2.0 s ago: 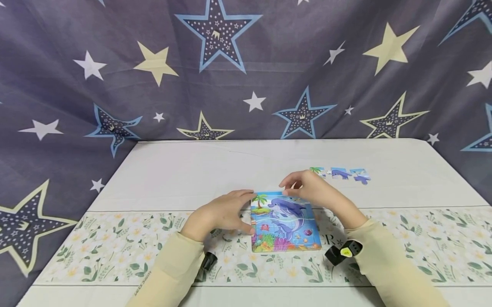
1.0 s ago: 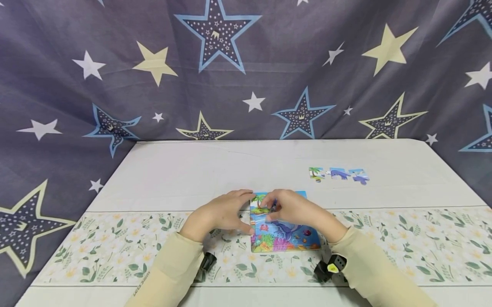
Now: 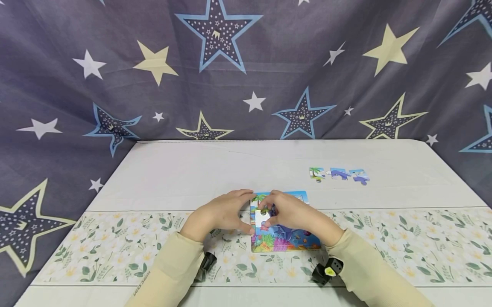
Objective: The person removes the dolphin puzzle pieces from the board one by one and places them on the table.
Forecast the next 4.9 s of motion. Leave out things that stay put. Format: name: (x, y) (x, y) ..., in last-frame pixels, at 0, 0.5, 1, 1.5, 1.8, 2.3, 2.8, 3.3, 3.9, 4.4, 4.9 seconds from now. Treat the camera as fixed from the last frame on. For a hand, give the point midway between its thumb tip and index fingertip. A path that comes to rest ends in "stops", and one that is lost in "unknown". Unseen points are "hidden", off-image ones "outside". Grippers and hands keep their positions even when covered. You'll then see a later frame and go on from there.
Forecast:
blue puzzle piece with sandy island edge: (261, 217) (261, 216) (261, 217) (262, 216) (263, 215) (268, 211) (280, 202) (291, 196) (303, 191) (311, 187) (317, 186)
right hand: (256, 217) (258, 214) (259, 215) (257, 219) (258, 218) (262, 211) (273, 199) (285, 191) (298, 185) (305, 182) (310, 182)

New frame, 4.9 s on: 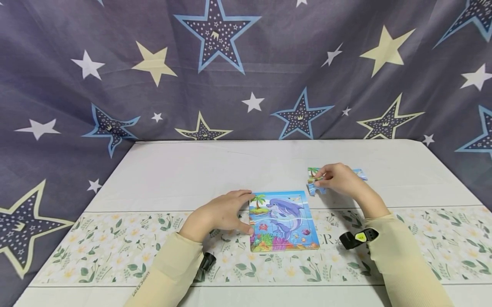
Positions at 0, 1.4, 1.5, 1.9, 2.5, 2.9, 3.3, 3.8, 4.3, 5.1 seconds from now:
right hand: (309, 182) (313, 180) (311, 179) (301, 182) (284, 193) (278, 200) (275, 208) stops

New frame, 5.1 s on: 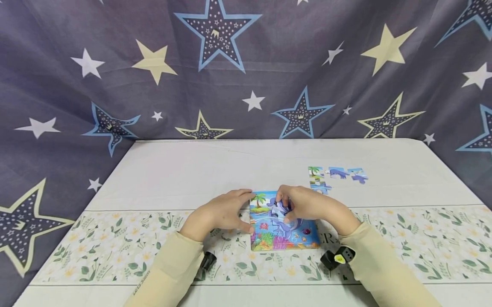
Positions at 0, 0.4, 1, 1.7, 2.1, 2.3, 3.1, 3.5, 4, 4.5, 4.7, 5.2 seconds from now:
puzzle piece with dolphin belly: (280, 212) (280, 212) (282, 212) (288, 205) (294, 199) (298, 196) (310, 192) (316, 189) (324, 187) (329, 186) (330, 186) (335, 186)
right hand: (275, 210) (274, 207) (274, 204) (281, 195) (288, 190) (292, 188) (304, 181) (309, 179) (316, 176) (322, 175) (323, 175) (328, 175)

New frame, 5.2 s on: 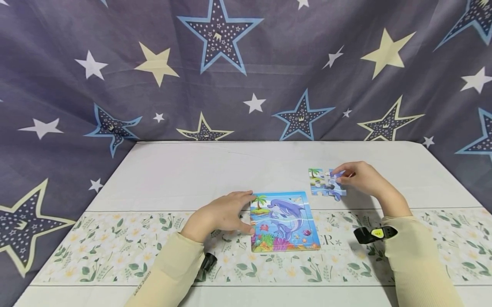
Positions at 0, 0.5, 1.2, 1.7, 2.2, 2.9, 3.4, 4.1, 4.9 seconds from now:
right hand: (328, 177) (330, 178) (332, 181) (332, 179) (324, 177) (304, 185) (295, 196) (289, 213) (289, 216)

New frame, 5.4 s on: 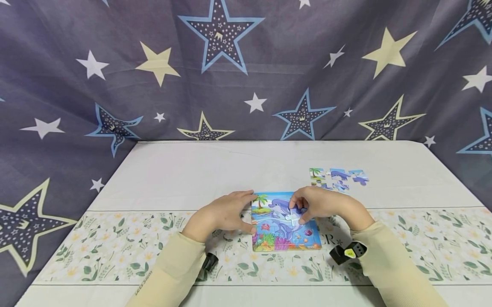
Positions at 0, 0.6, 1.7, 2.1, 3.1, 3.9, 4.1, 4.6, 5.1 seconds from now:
blue puzzle piece with dolphin back: (299, 216) (299, 216) (305, 211) (313, 201) (345, 185) (358, 184) (360, 185) (362, 187) (363, 187)
right hand: (290, 215) (290, 215) (296, 210) (303, 200) (334, 182) (347, 182) (349, 183) (352, 184) (354, 184)

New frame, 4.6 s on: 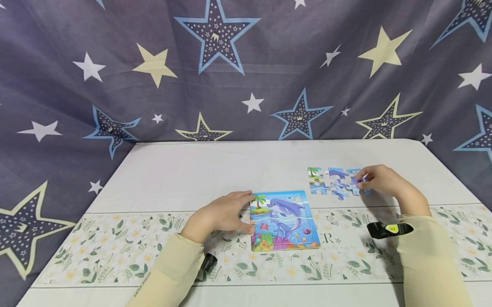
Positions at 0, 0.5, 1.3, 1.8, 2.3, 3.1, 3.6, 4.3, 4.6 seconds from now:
right hand: (350, 183) (351, 183) (345, 176) (321, 175) (299, 185) (275, 207) (264, 219) (258, 229) (259, 230)

